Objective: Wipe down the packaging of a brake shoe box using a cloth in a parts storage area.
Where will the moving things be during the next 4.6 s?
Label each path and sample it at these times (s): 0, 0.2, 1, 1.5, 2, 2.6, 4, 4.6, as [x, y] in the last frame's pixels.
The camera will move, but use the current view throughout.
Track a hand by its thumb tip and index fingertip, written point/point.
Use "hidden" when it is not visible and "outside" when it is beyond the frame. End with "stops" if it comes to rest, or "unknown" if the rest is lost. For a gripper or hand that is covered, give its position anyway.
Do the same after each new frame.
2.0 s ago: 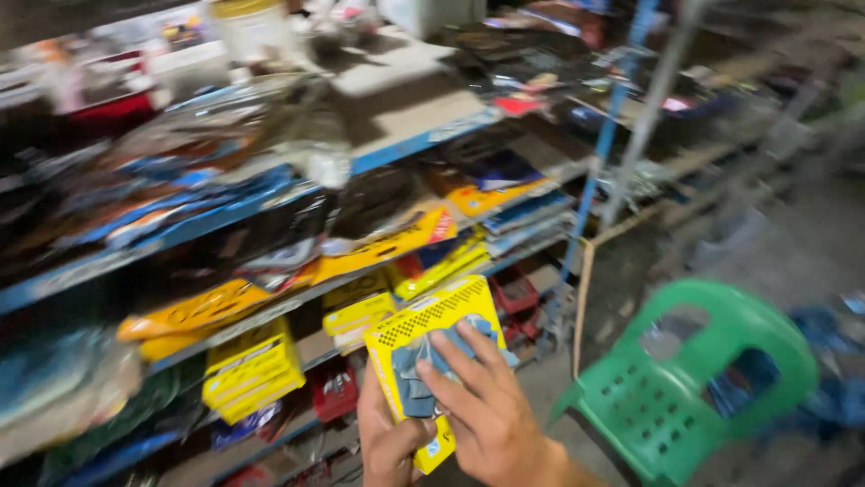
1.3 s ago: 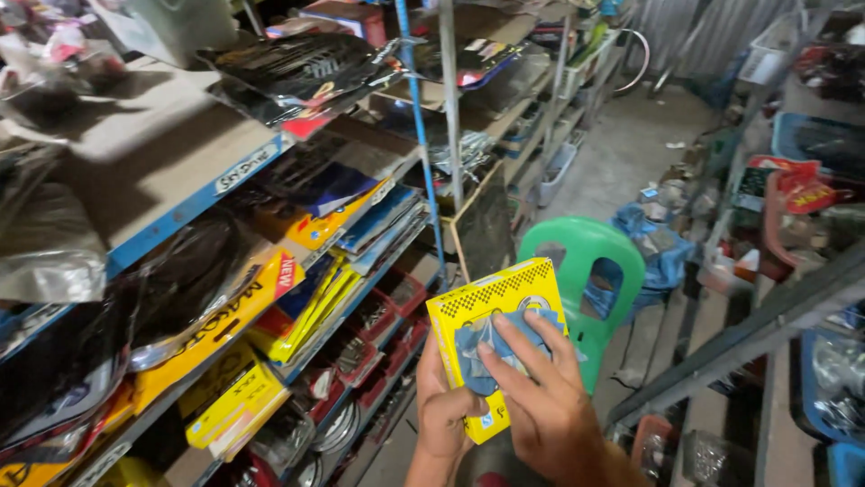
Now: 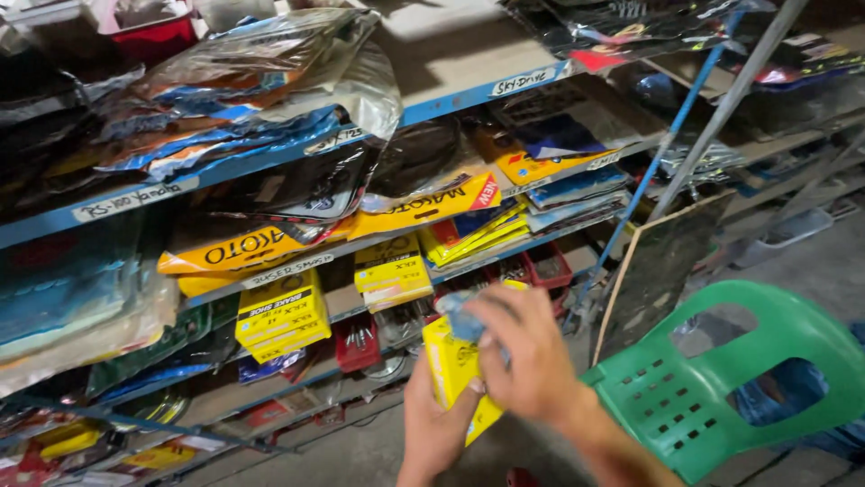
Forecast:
yellow brake shoe box: [470, 365] [452, 349] [422, 372] [405, 371] [363, 348] [402, 374] [369, 373] [374, 363]
blue cloth: [468, 317] [446, 318] [459, 291] [452, 306] [438, 334] [451, 293] [433, 344] [442, 312]
left hand: [470, 392]/[456, 347] [458, 384]/[440, 347] [410, 408]/[381, 362] [391, 397]/[361, 357] [357, 378]/[324, 342] [326, 436]/[346, 358] [364, 404]/[336, 373] [337, 417]/[346, 377]
right hand: [489, 338]/[470, 301] [473, 344]/[447, 308] [468, 317]/[454, 284] [452, 329]/[442, 293] [441, 344]/[431, 311] [454, 306]/[442, 290] [431, 354]/[419, 322] [439, 327]/[433, 298]

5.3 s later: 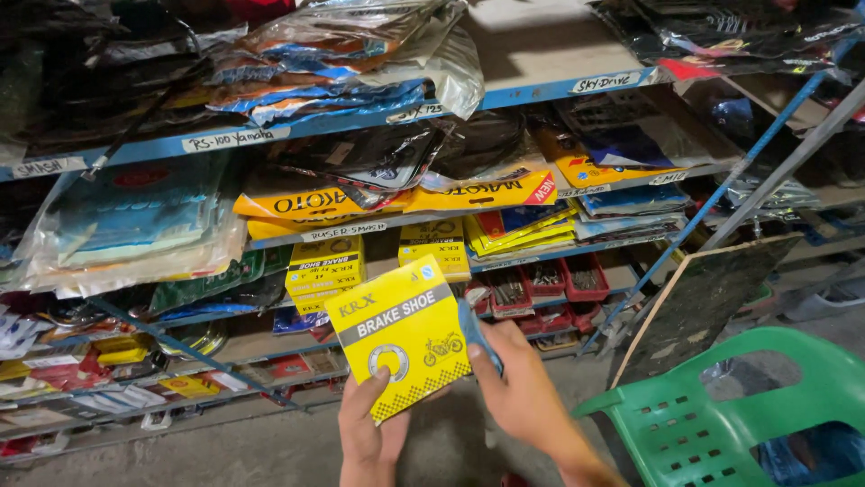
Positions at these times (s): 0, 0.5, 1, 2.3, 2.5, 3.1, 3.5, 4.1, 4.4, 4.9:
yellow brake shoe box: [401, 337] [409, 332] [374, 312] [399, 326] [404, 325] [444, 327] [447, 330] [462, 349] [466, 355] [446, 320]
blue cloth: [477, 333] [490, 324] [487, 318] [462, 322] [456, 341] [434, 356] [426, 363] [448, 343] [484, 290] [502, 344]
left hand: [394, 380]/[400, 346] [407, 373]/[407, 347] [368, 357]/[389, 324] [375, 364]/[401, 329] [380, 364]/[403, 331] [455, 422]/[442, 350] [465, 429]/[443, 348] [465, 425]/[455, 366] [460, 429]/[449, 372] [460, 398]/[463, 346]
right hand: [479, 345]/[466, 317] [486, 333]/[478, 308] [490, 321]/[474, 304] [455, 361]/[447, 329] [452, 367]/[446, 343] [451, 373]/[426, 346] [449, 378]/[423, 347] [482, 355]/[464, 327] [497, 324]/[477, 300] [476, 360]/[494, 330]

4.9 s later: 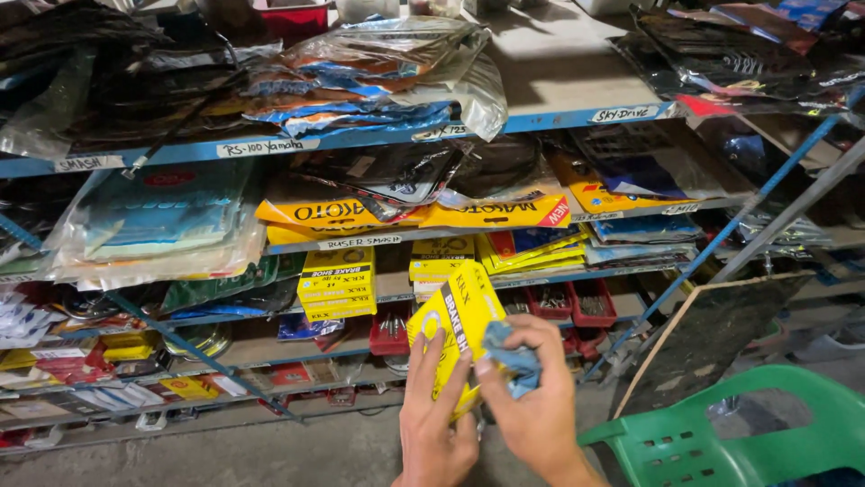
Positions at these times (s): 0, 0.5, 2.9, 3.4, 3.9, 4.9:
yellow brake shoe box: [456, 331] [447, 363] hidden hidden [442, 377] [397, 364]
blue cloth: [511, 356] [526, 376] [428, 381] [414, 401] [432, 358] [460, 326]
left hand: [467, 410]/[472, 357] [399, 379]/[416, 350] unknown
right hand: [485, 371]/[504, 342] [539, 338]/[527, 329] [448, 394]/[424, 364] [436, 397]/[419, 385] [447, 386]/[434, 366] [465, 342]/[455, 309]

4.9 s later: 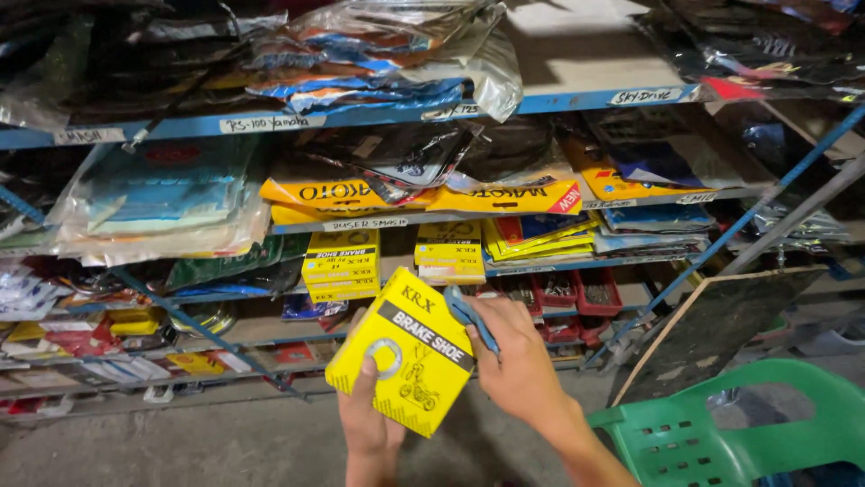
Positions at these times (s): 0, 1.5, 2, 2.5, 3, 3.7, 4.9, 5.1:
yellow brake shoe box: [403, 352] [436, 311] [427, 322] [403, 317] [423, 323] [447, 342] [427, 307] [423, 317]
blue cloth: [469, 317] [518, 329] [475, 328] [539, 336] [533, 340] [494, 324] [474, 389] [509, 360]
left hand: [381, 365]/[376, 325] [385, 360]/[382, 308] [414, 346]/[422, 327] [390, 345]/[400, 322] [396, 355]/[411, 330] [411, 367]/[433, 344] [426, 342]/[432, 319] [433, 353]/[425, 321]
right hand: [474, 332]/[465, 299] [506, 329]/[499, 314] [473, 349]/[475, 316] [549, 338]/[550, 308] [533, 330]/[526, 308] [503, 348]/[480, 306] [477, 399]/[456, 375] [515, 365]/[498, 341]

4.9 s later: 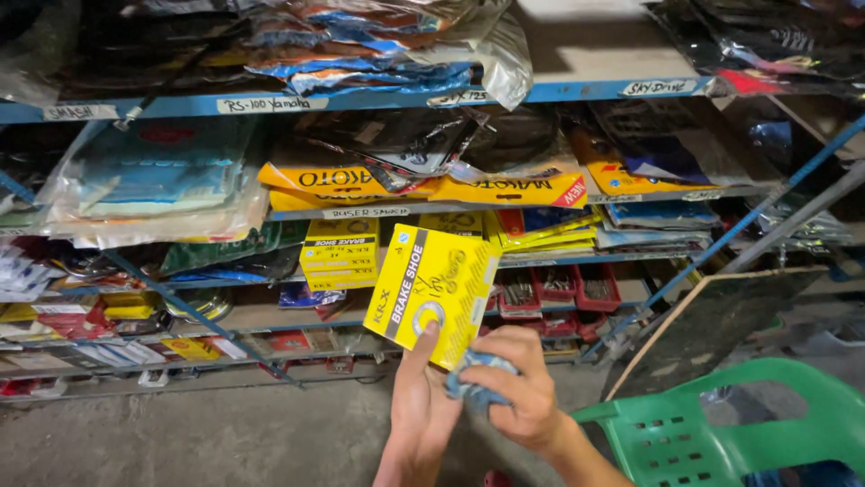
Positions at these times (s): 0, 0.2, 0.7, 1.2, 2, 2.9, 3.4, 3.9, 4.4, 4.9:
yellow brake shoe box: [432, 295] [429, 305] [438, 317] [424, 318] [417, 334] [396, 317] [420, 322] [448, 318] [400, 319] [404, 318]
blue cloth: [480, 380] [515, 351] [501, 312] [445, 375] [456, 384] [431, 385] [423, 359] [407, 342] [452, 324] [451, 343]
left hand: [431, 331]/[437, 307] [438, 341]/[430, 309] [461, 362]/[437, 321] [417, 358]/[428, 330] [377, 364]/[412, 328] [355, 361]/[386, 320] [360, 360]/[401, 322] [361, 348]/[398, 313] [360, 347]/[394, 313] [376, 344]/[397, 317]
right hand: [483, 391]/[463, 366] [521, 356]/[505, 332] [502, 336]/[494, 298] [473, 396]/[441, 359] [470, 403]/[442, 369] [456, 400]/[416, 370] [438, 390]/[405, 354] [424, 370]/[390, 338] [467, 357]/[431, 319] [464, 365]/[433, 331]

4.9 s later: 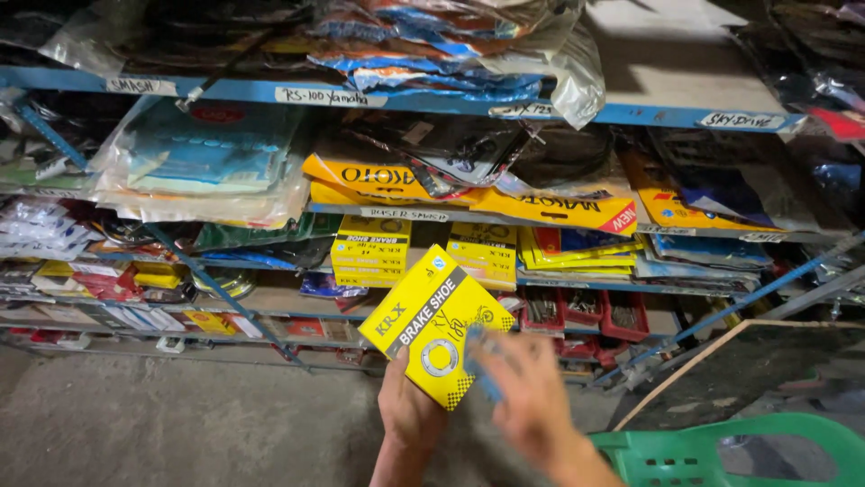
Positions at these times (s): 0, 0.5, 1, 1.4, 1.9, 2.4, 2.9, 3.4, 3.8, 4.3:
yellow brake shoe box: [435, 325] [445, 328] [477, 353] [492, 362] [447, 331] [456, 347] [473, 351] [480, 352] stops
blue cloth: [484, 360] [496, 349] [520, 350] [548, 344] [499, 399] [526, 377] [502, 398] [498, 411] [492, 408] [489, 406]
left hand: [404, 349]/[428, 323] [430, 370]/[435, 332] [477, 416]/[487, 372] [486, 441]/[507, 399] [417, 363]/[440, 343] [445, 374]/[448, 339] [453, 362]/[464, 352] stops
right hand: [494, 384]/[467, 345] [500, 378]/[480, 338] [515, 372]/[507, 338] [524, 370]/[526, 336] [497, 419]/[477, 390] [532, 399]/[510, 365] [501, 410]/[488, 380] [493, 420]/[478, 403] [498, 434]/[478, 400] [498, 420]/[481, 397]

